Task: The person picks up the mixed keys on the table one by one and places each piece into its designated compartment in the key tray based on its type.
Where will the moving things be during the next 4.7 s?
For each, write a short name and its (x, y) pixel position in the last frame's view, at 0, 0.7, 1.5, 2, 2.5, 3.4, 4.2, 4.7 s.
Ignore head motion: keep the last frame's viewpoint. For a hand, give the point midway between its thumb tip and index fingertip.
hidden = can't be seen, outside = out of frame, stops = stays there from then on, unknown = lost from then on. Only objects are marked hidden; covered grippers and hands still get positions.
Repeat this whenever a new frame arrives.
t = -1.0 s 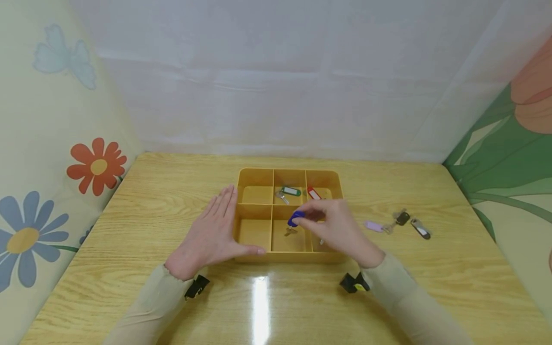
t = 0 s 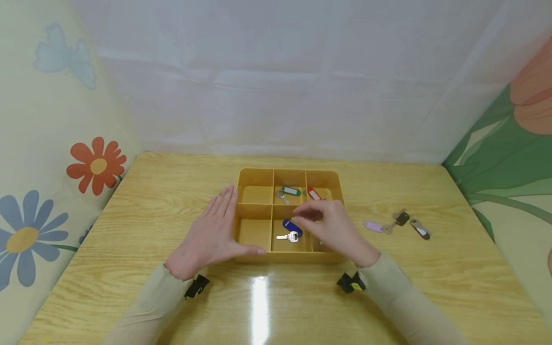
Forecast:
right hand: (284, 219) (287, 214) (295, 211) (302, 205) (308, 201) (322, 193) (336, 190) (343, 188)

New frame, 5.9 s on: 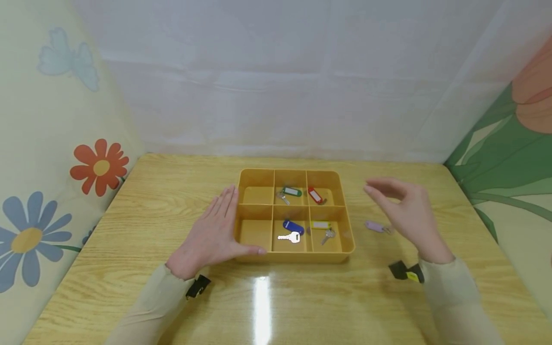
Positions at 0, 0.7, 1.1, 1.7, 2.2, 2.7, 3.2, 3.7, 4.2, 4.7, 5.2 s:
right hand: (358, 186) (364, 188) (372, 186) (380, 184) (386, 183) (390, 184) (396, 184) (402, 186) (410, 189) (415, 195) (416, 201)

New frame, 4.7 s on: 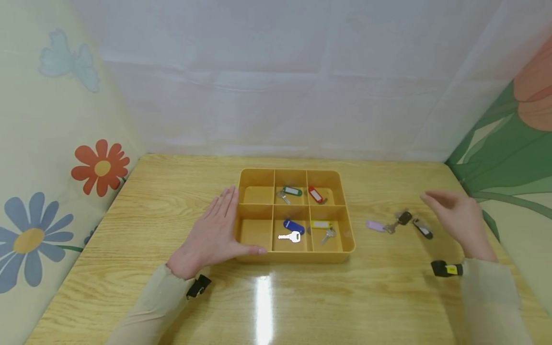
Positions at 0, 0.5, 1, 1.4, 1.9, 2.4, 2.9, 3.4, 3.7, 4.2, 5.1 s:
right hand: (416, 194) (417, 200) (418, 206) (416, 212) (412, 215) (410, 218) (409, 219) (411, 222) (411, 222) (412, 221) (416, 217)

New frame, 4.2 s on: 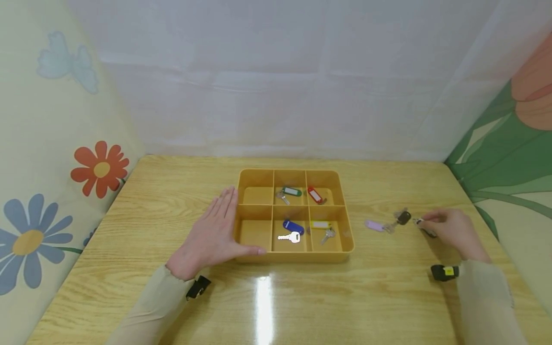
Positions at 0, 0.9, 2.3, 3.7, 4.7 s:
black key tag with white label: (426, 227) (427, 228) (421, 218) (405, 204) (392, 199)
right hand: (412, 221) (415, 217) (415, 206) (409, 194) (397, 190)

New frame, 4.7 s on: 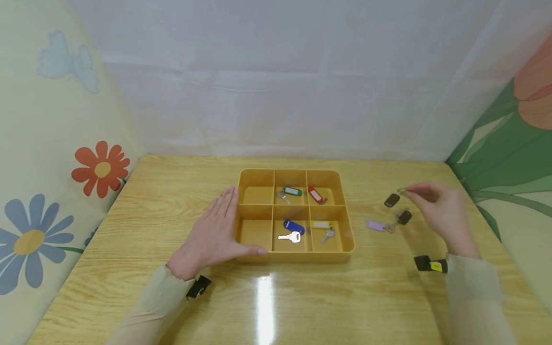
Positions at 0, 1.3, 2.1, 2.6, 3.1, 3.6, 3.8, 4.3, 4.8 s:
black key tag with white label: (392, 199) (370, 188) (357, 184) (351, 185) (343, 186) (333, 190) (326, 191) (312, 196) (309, 186)
right hand: (397, 190) (374, 178) (361, 174) (355, 174) (347, 175) (335, 180) (328, 182) (312, 186) (308, 176)

